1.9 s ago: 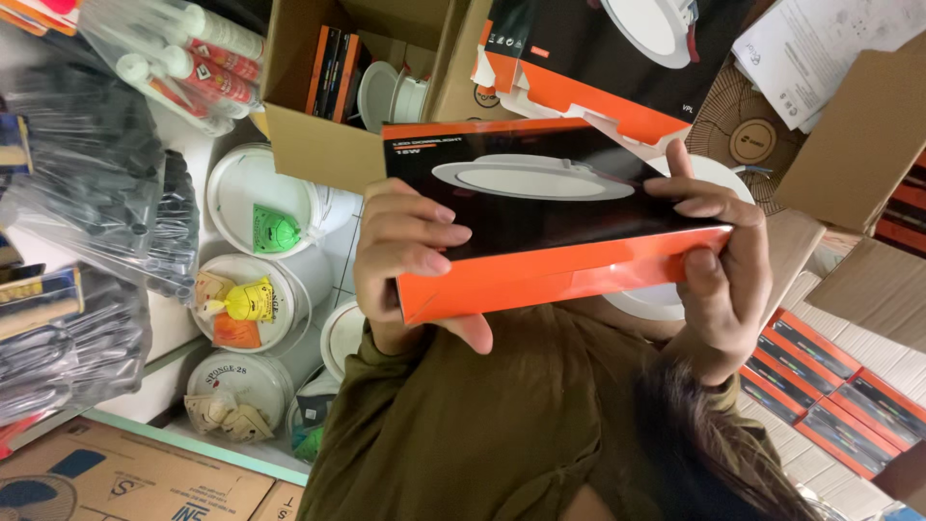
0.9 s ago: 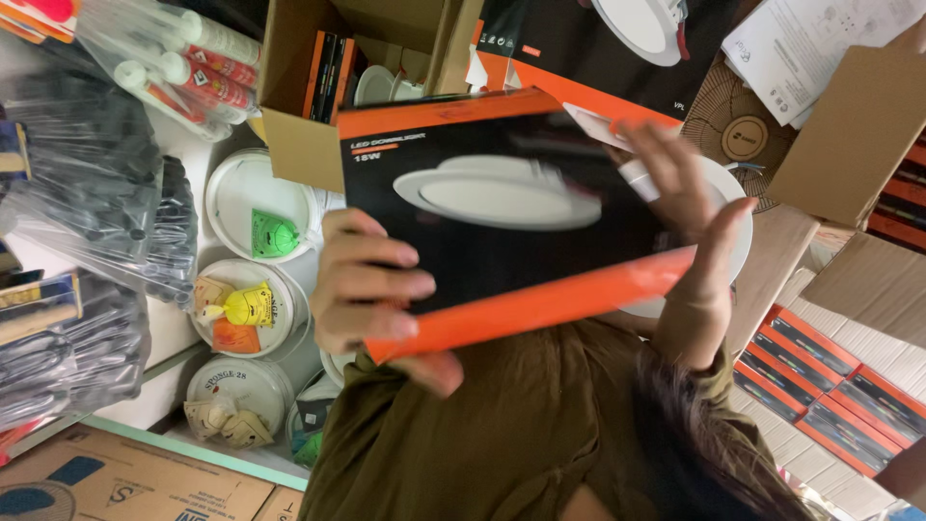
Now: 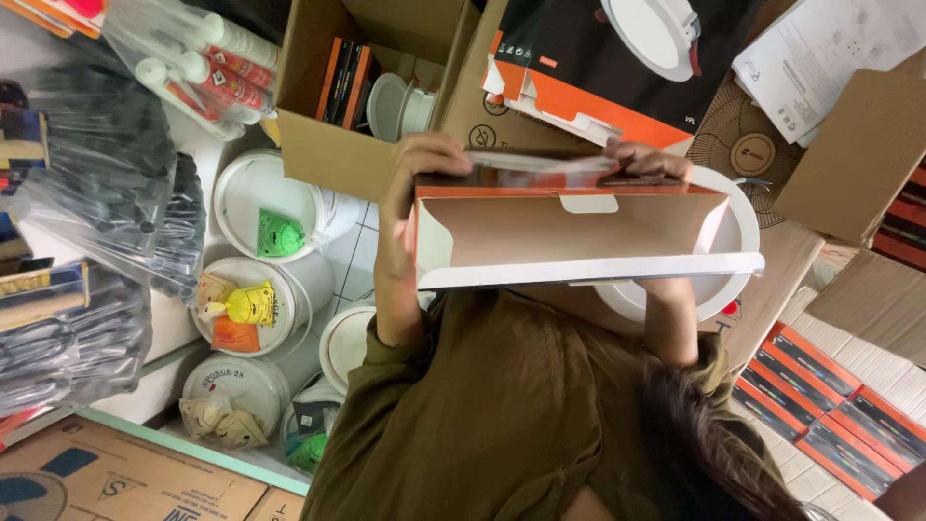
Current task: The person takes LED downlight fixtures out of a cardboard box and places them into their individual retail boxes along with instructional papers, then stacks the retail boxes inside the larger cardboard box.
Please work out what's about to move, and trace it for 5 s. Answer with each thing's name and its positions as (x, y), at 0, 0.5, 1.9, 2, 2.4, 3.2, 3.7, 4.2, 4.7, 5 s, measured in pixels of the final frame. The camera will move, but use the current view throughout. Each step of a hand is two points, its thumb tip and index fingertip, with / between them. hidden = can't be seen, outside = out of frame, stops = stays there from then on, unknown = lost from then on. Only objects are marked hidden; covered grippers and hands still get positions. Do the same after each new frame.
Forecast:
black and orange retail box: (572, 220) (545, 213) (582, 234) (583, 229) (577, 208) (578, 222) (577, 232) (591, 230) (583, 222) (586, 220)
left hand: (446, 199)/(453, 176) (379, 214)/(442, 165) (484, 309)/(439, 129) (484, 301)/(444, 129) (503, 284)/(475, 148) (487, 262)/(443, 204) (470, 270)/(433, 149) (497, 340)/(487, 162) (496, 234)/(498, 193) (485, 238)/(483, 203)
right hand: (605, 230)/(638, 175) (588, 251)/(602, 181) (611, 296)/(624, 233) (606, 284)/(615, 226) (609, 239)/(614, 227) (718, 188)/(739, 127) (722, 217)/(726, 140) (638, 286)/(745, 136) (619, 223)/(703, 174) (715, 230)/(753, 168)

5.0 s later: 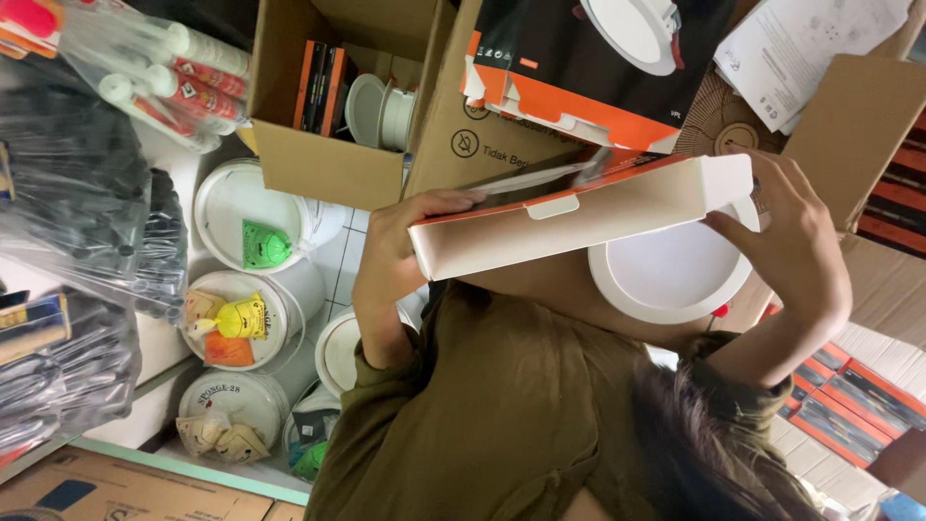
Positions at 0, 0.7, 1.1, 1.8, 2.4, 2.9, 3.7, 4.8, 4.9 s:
black and orange retail box: (572, 214) (566, 188) (582, 180) (490, 163) (491, 199) (576, 213) (501, 205) (617, 226) (611, 233)
white round LED downlight: (673, 253) (706, 262) (857, 119) (689, 180) (697, 199) (737, 125) (707, 200) (601, 210) (601, 219)
left hand: (470, 238)/(465, 204) (491, 247)/(457, 187) (523, 240)/(491, 172) (520, 228)/(494, 153) (528, 251)/(502, 163) (534, 252)/(504, 141) (539, 259)/(518, 134) (533, 274)/(528, 148) (524, 281)/(521, 157)
right hand: (704, 217)/(739, 153) (762, 254)/(780, 230) outside (817, 187)/(795, 181) (772, 222)/(789, 192) outside (777, 216)/(826, 194) (750, 186)/(744, 156) (738, 194)/(741, 170)

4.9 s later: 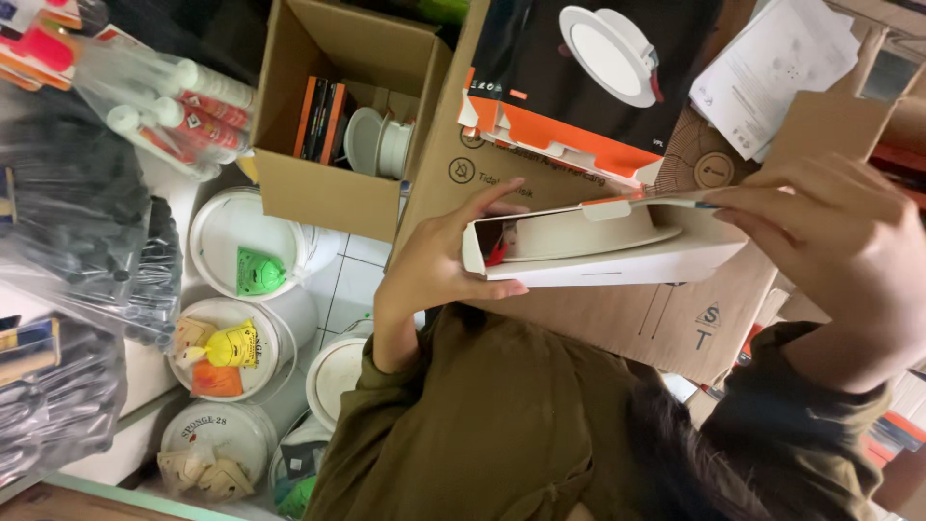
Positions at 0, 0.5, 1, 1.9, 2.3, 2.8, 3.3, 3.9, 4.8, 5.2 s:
black and orange retail box: (600, 249) (590, 255) (574, 262) (566, 258) (565, 253) (566, 258) (580, 265) (576, 258) (574, 252) (577, 264)
white round LED downlight: (590, 234) (578, 238) (563, 255) (556, 246) (552, 235) (525, 234) (559, 239) (558, 232) (552, 227) (533, 234)
white instruction sheet: (774, 69) (774, 69) (774, 69) (814, 33) (780, 102) (684, 143) (754, 79) (794, 44) (785, 52) (777, 59)
white instruction sheet: hidden hidden hidden hidden hidden hidden hidden hidden (788, 110) (688, 195)
left hand: (519, 295)/(515, 179) (508, 294)/(510, 178) (487, 310)/(489, 194) (481, 306)/(481, 192) (484, 297)/(477, 177) (487, 296)/(480, 175) (485, 308)/(437, 169) (478, 307)/(449, 172) (474, 298)/(451, 163) (485, 296)/(468, 166)
right hand: (716, 212)/(718, 190) (724, 253)/(708, 234) (696, 120)/(754, 44) (795, 53)/(816, 50) (866, 139)/outside (779, 139)/(772, 117) (885, 98)/(885, 83) (884, 42)/(896, 16) (903, 153)/(893, 142) (850, 157)/(857, 157)

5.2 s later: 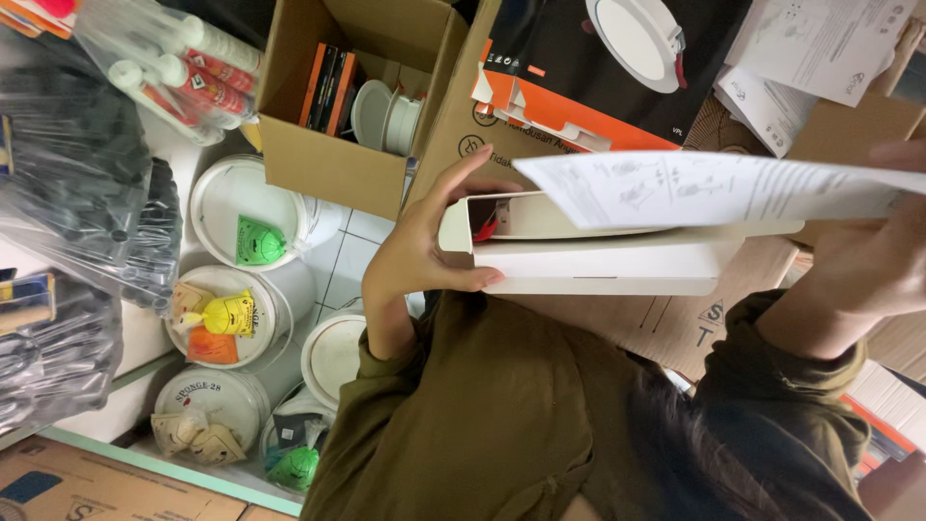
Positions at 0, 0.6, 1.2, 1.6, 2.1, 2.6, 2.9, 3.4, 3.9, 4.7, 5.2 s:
black and orange retail box: (593, 253) (600, 246) (600, 249) (609, 216) (612, 252) (607, 230) (605, 242) (604, 243) (602, 237) (594, 254) (589, 254)
white round LED downlight: (550, 220) (571, 217) (579, 219) (581, 191) (589, 226) (584, 237) (580, 243) hidden hidden hidden hidden
white instruction sheet: (709, 188) (654, 257) hidden hidden hidden hidden hidden hidden hidden hidden hidden
left hand: (496, 281)/(486, 147) (493, 280)/(487, 146) (494, 284)/(486, 149) (416, 259)/(389, 147) (487, 327)/(508, 234) (514, 253)/(477, 182) (512, 288)/(506, 251) (504, 246)/(506, 221) (498, 227)/(495, 223) (513, 253)/(511, 246) (505, 244)/(503, 241)
right hand: (883, 157)/(889, 157) (792, 220)/(764, 219) (726, 242)/(724, 223) (808, 193)/(780, 150) (697, 241)/(721, 217) (722, 226)/(742, 187) (690, 291)/(746, 277) (709, 261)/(726, 241) (734, 252)/(709, 237) (621, 273)/(621, 245) (616, 259)/(638, 263)

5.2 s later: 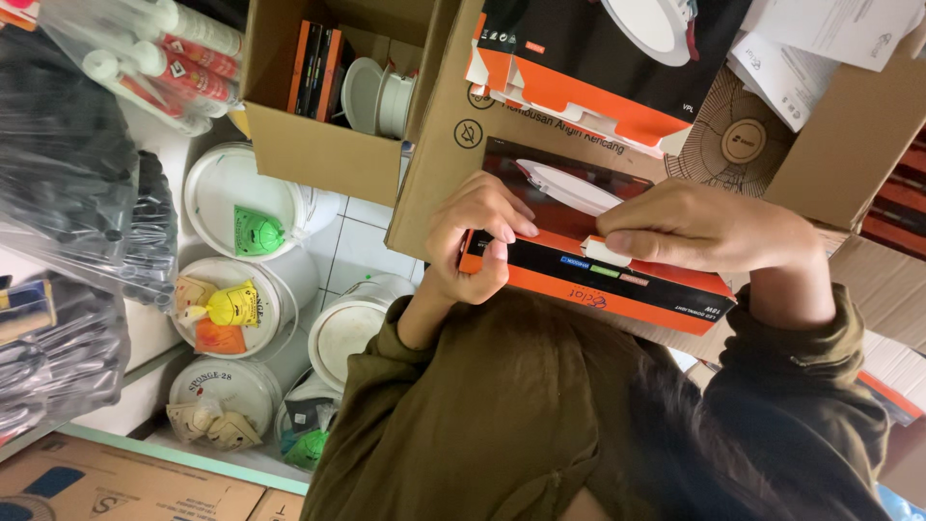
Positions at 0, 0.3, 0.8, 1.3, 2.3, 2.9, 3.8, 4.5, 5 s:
black and orange retail box: (593, 243) (594, 246) (604, 246) (600, 244) (602, 219) (661, 154) (134, 45) (197, 31) (235, 23)
white round LED downlight: (365, 95) (365, 95) (365, 95) (365, 95) (365, 95) (365, 95) (365, 95) (365, 95) (389, 102)
left hand: (505, 235)/(503, 232) (507, 235)/(506, 232) (516, 235)/(520, 229) (516, 226)/(517, 217) (522, 215)/(521, 196) (555, 233)/(491, 162) (231, 86)/(235, 69) (229, 63)/(219, 42) (277, 47)/(265, 21)
right hand: (621, 248)/(644, 251) (619, 242)/(631, 254) (616, 257)/(624, 255) (636, 278)/(636, 229) (601, 278)/(617, 209) (777, 208)/(801, 190) (211, 159)/(227, 91) (363, 110)/(374, 120) (392, 125)/(401, 132)

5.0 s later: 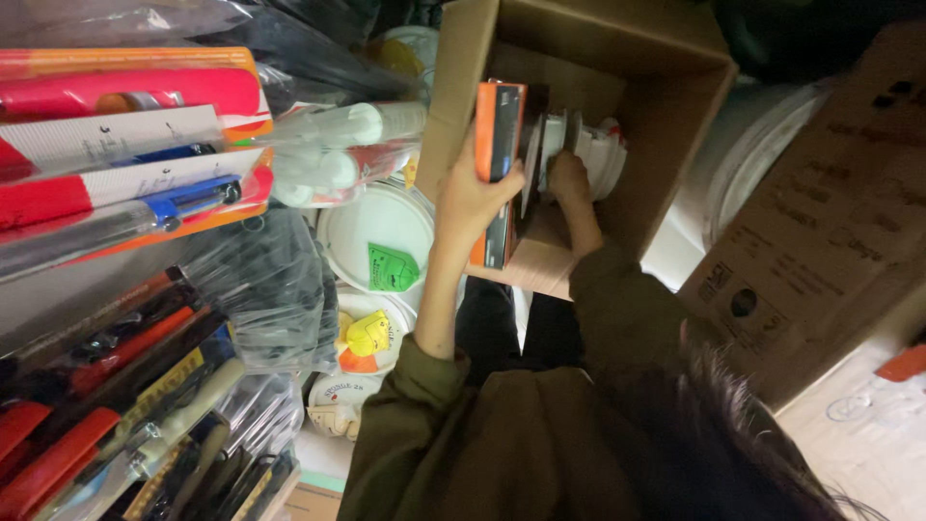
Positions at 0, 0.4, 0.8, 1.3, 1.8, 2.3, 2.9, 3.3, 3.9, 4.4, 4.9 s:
black and orange retail box: (506, 171) (553, 139) (559, 133) (549, 133) (557, 191) stops
white round LED downlight: (579, 152) (602, 147) (685, 119) (690, 113) (688, 158) outside outside outside outside outside outside
left hand: (522, 164)/(491, 117) (569, 147)/(541, 91) (572, 140)/(541, 98) (549, 129)/(566, 90) (550, 130)/(557, 107) (580, 366)/(574, 306) (869, 357)/(865, 299) (884, 212)/(851, 142) (797, 247)/(772, 189) (744, 393)/(709, 322) (866, 466)/(816, 381)
right hand: (551, 156)/(557, 160) (617, 162)/(611, 173) (701, 143)/(684, 161) (708, 138)/(692, 159) (680, 192)/(663, 196) (831, 487)/(894, 433) outside outside outside outside outside/(905, 354)

